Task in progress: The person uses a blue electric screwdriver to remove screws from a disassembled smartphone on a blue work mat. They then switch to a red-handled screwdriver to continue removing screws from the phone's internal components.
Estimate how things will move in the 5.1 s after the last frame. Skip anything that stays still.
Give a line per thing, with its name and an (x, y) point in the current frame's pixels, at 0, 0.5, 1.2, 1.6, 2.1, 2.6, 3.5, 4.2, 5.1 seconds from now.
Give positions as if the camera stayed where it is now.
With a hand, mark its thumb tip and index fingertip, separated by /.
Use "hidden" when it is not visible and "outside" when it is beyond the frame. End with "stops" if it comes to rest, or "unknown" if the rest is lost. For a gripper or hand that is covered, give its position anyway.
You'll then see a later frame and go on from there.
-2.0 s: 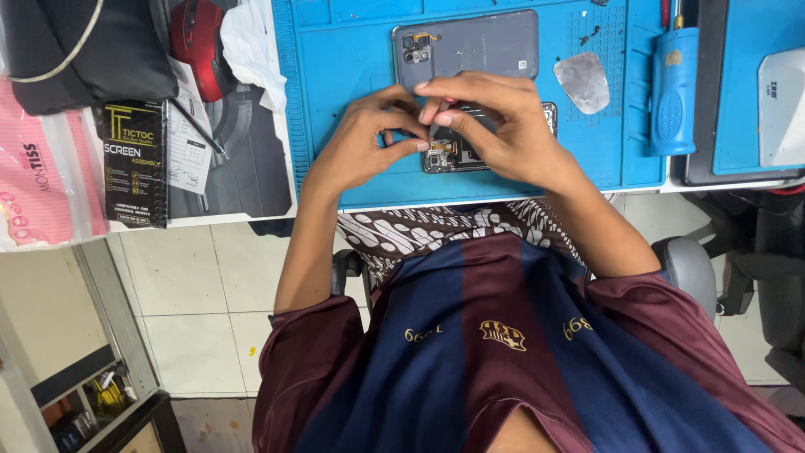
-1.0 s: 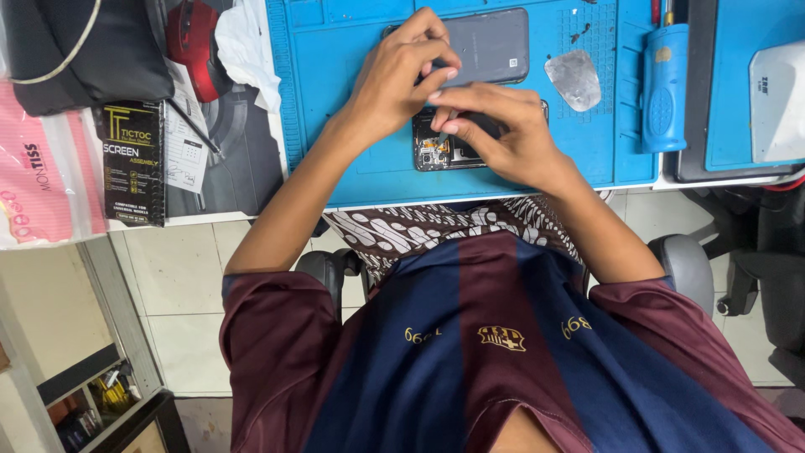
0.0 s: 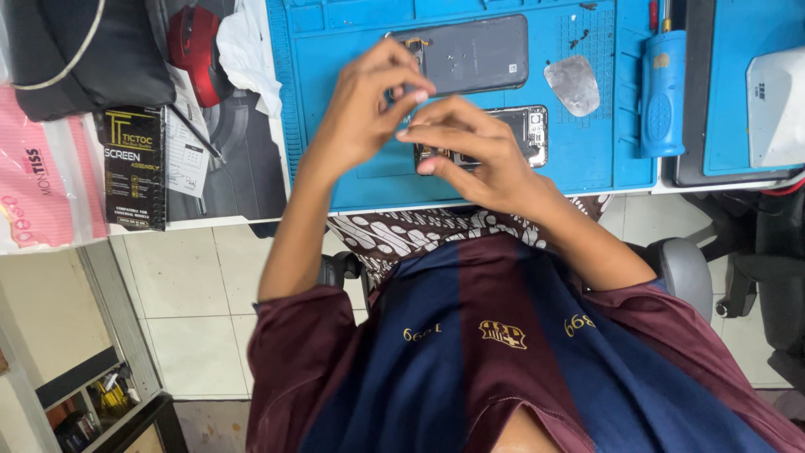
small red-handled screwdriver: (432, 127) (428, 131) (428, 141) (436, 139) (432, 139) hidden hidden (422, 144) (423, 138)
left hand: (421, 96)/(426, 87) (418, 131)/(421, 119) (418, 134)/(424, 119) (419, 132)/(424, 121) (418, 132)/(422, 120) (412, 138)/(423, 120) (413, 136)/(422, 118) (416, 139)/(424, 124) (412, 144)/(421, 128)
right hand: (428, 161)/(406, 140) (442, 137)/(413, 126) (428, 159)/(413, 130) (451, 142)/(416, 128) (436, 146)/(413, 126) (428, 160)/(408, 142) (424, 161)/(401, 139) (430, 150)/(405, 134) (429, 158)/(403, 142)

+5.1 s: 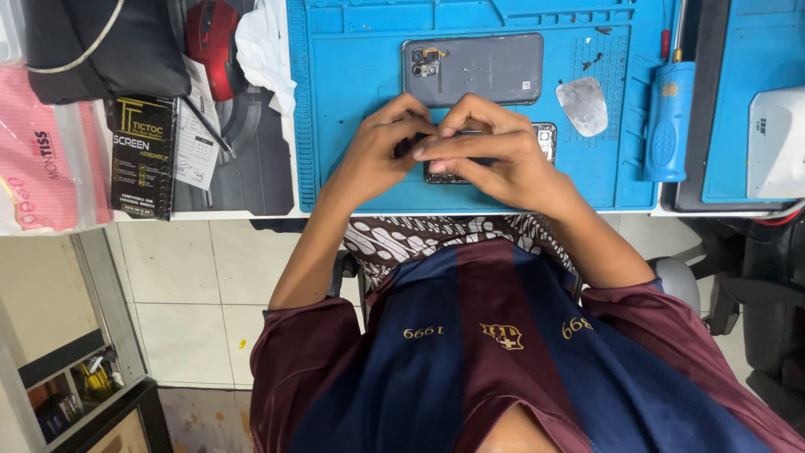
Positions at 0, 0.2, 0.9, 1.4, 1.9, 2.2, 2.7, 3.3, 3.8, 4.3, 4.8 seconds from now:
small red-handled screwdriver: (438, 145) (438, 143) (466, 129) (456, 142) (449, 146) (446, 148) (449, 148) (443, 167) stops
left hand: (422, 150)/(433, 135) (432, 151)/(435, 139) (438, 161)/(442, 147) (433, 140)/(434, 131) (431, 139)/(434, 129) (431, 138)/(435, 129) (431, 140)/(435, 130) (461, 93)/(457, 87) (465, 87)/(464, 81) (469, 67)/(474, 58) (428, 132)/(436, 109)
right hand: (442, 164)/(419, 147) (452, 154)/(420, 135) (467, 124)/(463, 99) (455, 149)/(445, 127) (448, 152)/(438, 130) (450, 153)/(439, 135) (451, 155)/(441, 135) (438, 180)/(417, 170) (449, 170)/(408, 147) (444, 175)/(424, 167) (437, 195)/(424, 178)

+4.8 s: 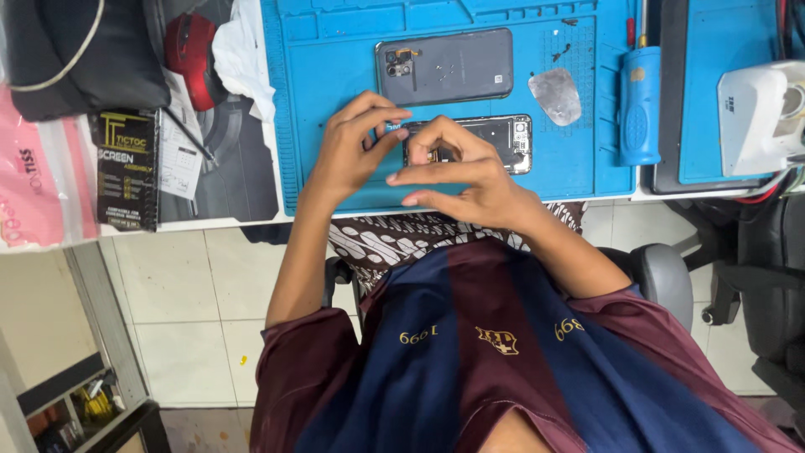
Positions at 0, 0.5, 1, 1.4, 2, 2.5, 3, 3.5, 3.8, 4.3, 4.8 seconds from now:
small red-handled screwdriver: (413, 170) (411, 165) (409, 165) (412, 161) (413, 161) (412, 159) (412, 151) (412, 155) (411, 160) stops
right hand: (411, 197)/(395, 181) (414, 184)/(393, 164) (421, 174)/(390, 161) (426, 168)/(394, 157) (425, 170)/(390, 156) (425, 165)/(391, 154) (416, 159)/(392, 143) (426, 163)/(393, 144) (416, 171)/(393, 147) stops

